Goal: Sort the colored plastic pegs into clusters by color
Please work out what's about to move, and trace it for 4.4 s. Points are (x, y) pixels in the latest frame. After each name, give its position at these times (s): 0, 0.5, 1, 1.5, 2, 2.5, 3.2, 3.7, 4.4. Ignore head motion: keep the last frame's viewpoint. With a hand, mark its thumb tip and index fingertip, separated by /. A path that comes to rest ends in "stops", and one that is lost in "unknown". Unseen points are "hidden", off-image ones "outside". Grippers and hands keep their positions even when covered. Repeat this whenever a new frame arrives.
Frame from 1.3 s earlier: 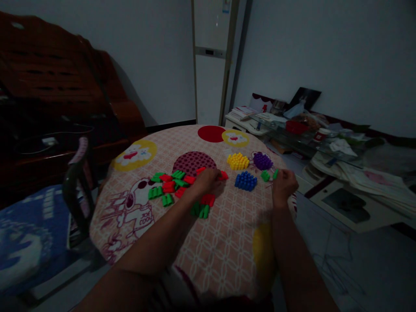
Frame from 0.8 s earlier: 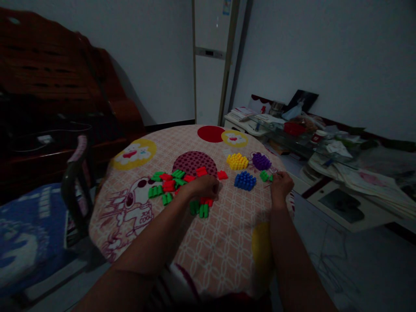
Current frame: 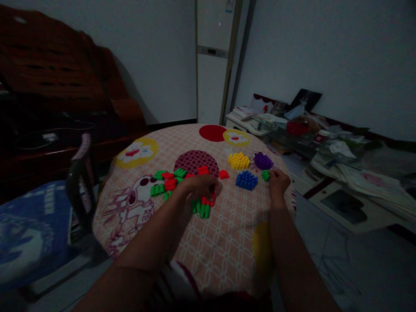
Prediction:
green plastic peg: (205, 211) (205, 211) (205, 211) (238, 179) (276, 176) (272, 177) (271, 176) (271, 176) hidden
red plastic peg: (209, 200) (223, 178) (214, 171) stops
left hand: (209, 200)/(214, 197) (221, 175)/(222, 173) (202, 165)/(204, 161) (199, 164)/(199, 163) (199, 164)/(199, 165) (200, 165)/(200, 165) (194, 162)/(195, 160) (180, 171)/(180, 168) (226, 176)/(229, 166)
right hand: (270, 172)/(268, 173) (263, 170)/(259, 174) (211, 202)/(214, 197) (233, 179)/(236, 175) (279, 174)/(276, 172) (277, 174)/(273, 174) (274, 176)/(270, 171) (279, 177)/(277, 172) (231, 176)/(230, 170)

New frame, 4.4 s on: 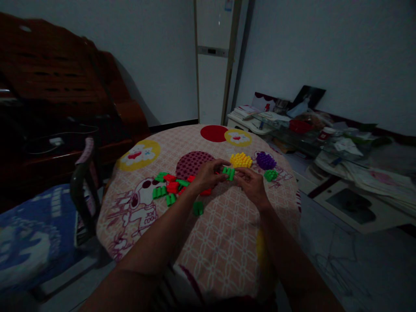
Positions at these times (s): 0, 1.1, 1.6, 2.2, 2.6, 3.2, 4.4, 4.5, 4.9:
green plastic peg: (228, 173) (280, 175) (278, 178) (278, 178) (278, 178) hidden hidden hidden hidden
green plastic peg: (183, 183) (183, 183) (183, 183) (204, 179) (225, 182) (274, 185) (276, 179) stops
green plastic peg: (175, 178) (175, 178) (187, 173) (199, 167) (220, 167) (216, 168) stops
left hand: (228, 177)/(231, 166) (219, 168)/(222, 163) (192, 169)/(195, 167) (202, 169)/(202, 166) (223, 171)/(219, 165) (216, 170)/(216, 165) stops
right hand: (233, 177)/(232, 171) (281, 177)/(281, 177) (287, 179)/(291, 172) (264, 172)/(263, 169) (227, 181)/(226, 179) (279, 180)/(279, 180) (280, 181)/(275, 176) stops

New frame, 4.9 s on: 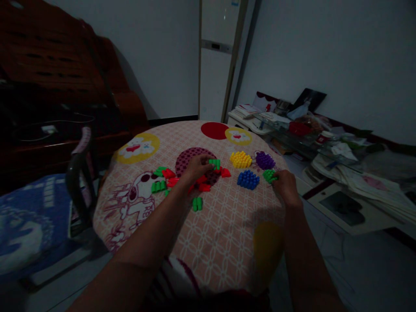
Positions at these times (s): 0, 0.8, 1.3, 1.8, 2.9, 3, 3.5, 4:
green plastic peg: (215, 164) (230, 173) (260, 174) (278, 181) (277, 179) (276, 180) (276, 180) hidden
left hand: (215, 166)/(215, 163) (232, 175)/(228, 169) (229, 171)/(228, 171) (224, 169)/(223, 169) (221, 169)/(221, 168) (220, 168)/(220, 168) (203, 160)/(203, 158) (163, 160)/(164, 159)
right hand: (276, 181)/(272, 177) (231, 182)/(230, 171) (266, 177)/(264, 172) (282, 183)/(279, 179) (280, 173)/(282, 178) (281, 173)/(281, 177) (286, 170)/(283, 174) (200, 209)/(195, 203)

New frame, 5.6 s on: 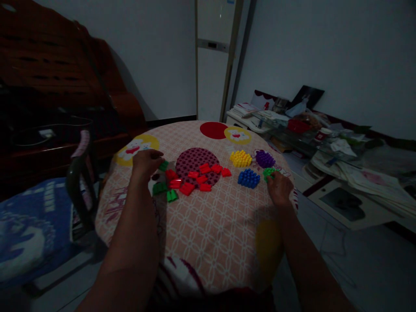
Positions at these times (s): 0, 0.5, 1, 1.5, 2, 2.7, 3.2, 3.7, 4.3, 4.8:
green plastic peg: (163, 166) (218, 172) (245, 180) (287, 180) (280, 180) (277, 181) hidden hidden hidden hidden
green plastic peg: (172, 196) (172, 196) (172, 196) (172, 196) (172, 196) (172, 196) (189, 197) (208, 199) (278, 184) (277, 182)
left hand: (164, 161)/(164, 157) (219, 166)/(218, 164) (233, 176)/(230, 178) (229, 174)/(227, 176) (211, 165)/(210, 165) (157, 164)/(159, 163) (159, 166)/(158, 165) unknown
right hand: (269, 177)/(271, 176) (235, 179)/(235, 176) (248, 184)/(245, 184) (284, 181)/(285, 185) (278, 183)/(281, 186) (197, 193)/(197, 198) (166, 196)/(165, 200) (210, 200)/(212, 203) (274, 186)/(273, 185) (274, 184)/(276, 187)

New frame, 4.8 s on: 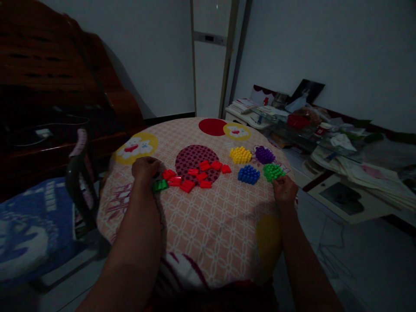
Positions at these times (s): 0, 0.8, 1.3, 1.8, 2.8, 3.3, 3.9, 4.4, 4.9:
green plastic peg: (160, 185) (160, 185) (174, 196) (276, 188) (280, 179) (279, 179) (279, 179) hidden hidden
red plastic peg: (205, 166) (205, 166) (205, 166) (205, 166) (205, 166) (205, 166) (205, 166) (219, 167) (255, 194)
right hand: (275, 180)/(277, 183) (165, 188)/(162, 190) (174, 203)/(172, 190) (270, 189)/(270, 186) (274, 182)/(281, 181) (272, 180)/(278, 184) (275, 189)/(276, 187) (271, 190)/(268, 190) (272, 190)/(268, 189)

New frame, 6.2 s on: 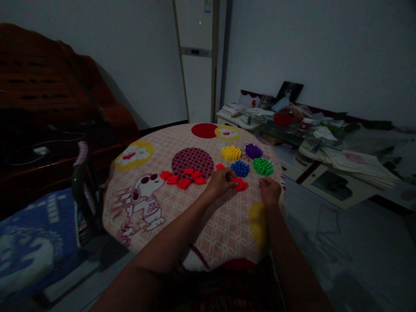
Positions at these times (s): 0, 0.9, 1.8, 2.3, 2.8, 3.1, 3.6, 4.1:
red plastic peg: (237, 182) hidden hidden hidden (241, 186) stops
red plastic peg: (220, 167) (220, 167) (245, 177) (254, 184) (254, 185) (250, 188) stops
left hand: (235, 184)/(234, 180) (246, 192)/(245, 188) (246, 182)/(247, 167) (257, 190)/(254, 185) (249, 197)/(246, 175) (243, 196)/(242, 189) (244, 191)/(245, 187) (245, 192)/(243, 182)
right hand: (260, 181)/(258, 182) (260, 181)/(258, 182) (256, 180)/(254, 182) (252, 188)/(251, 186) (254, 187)/(251, 181) (250, 190)/(245, 185) (247, 192)/(246, 182) (252, 186)/(252, 178)

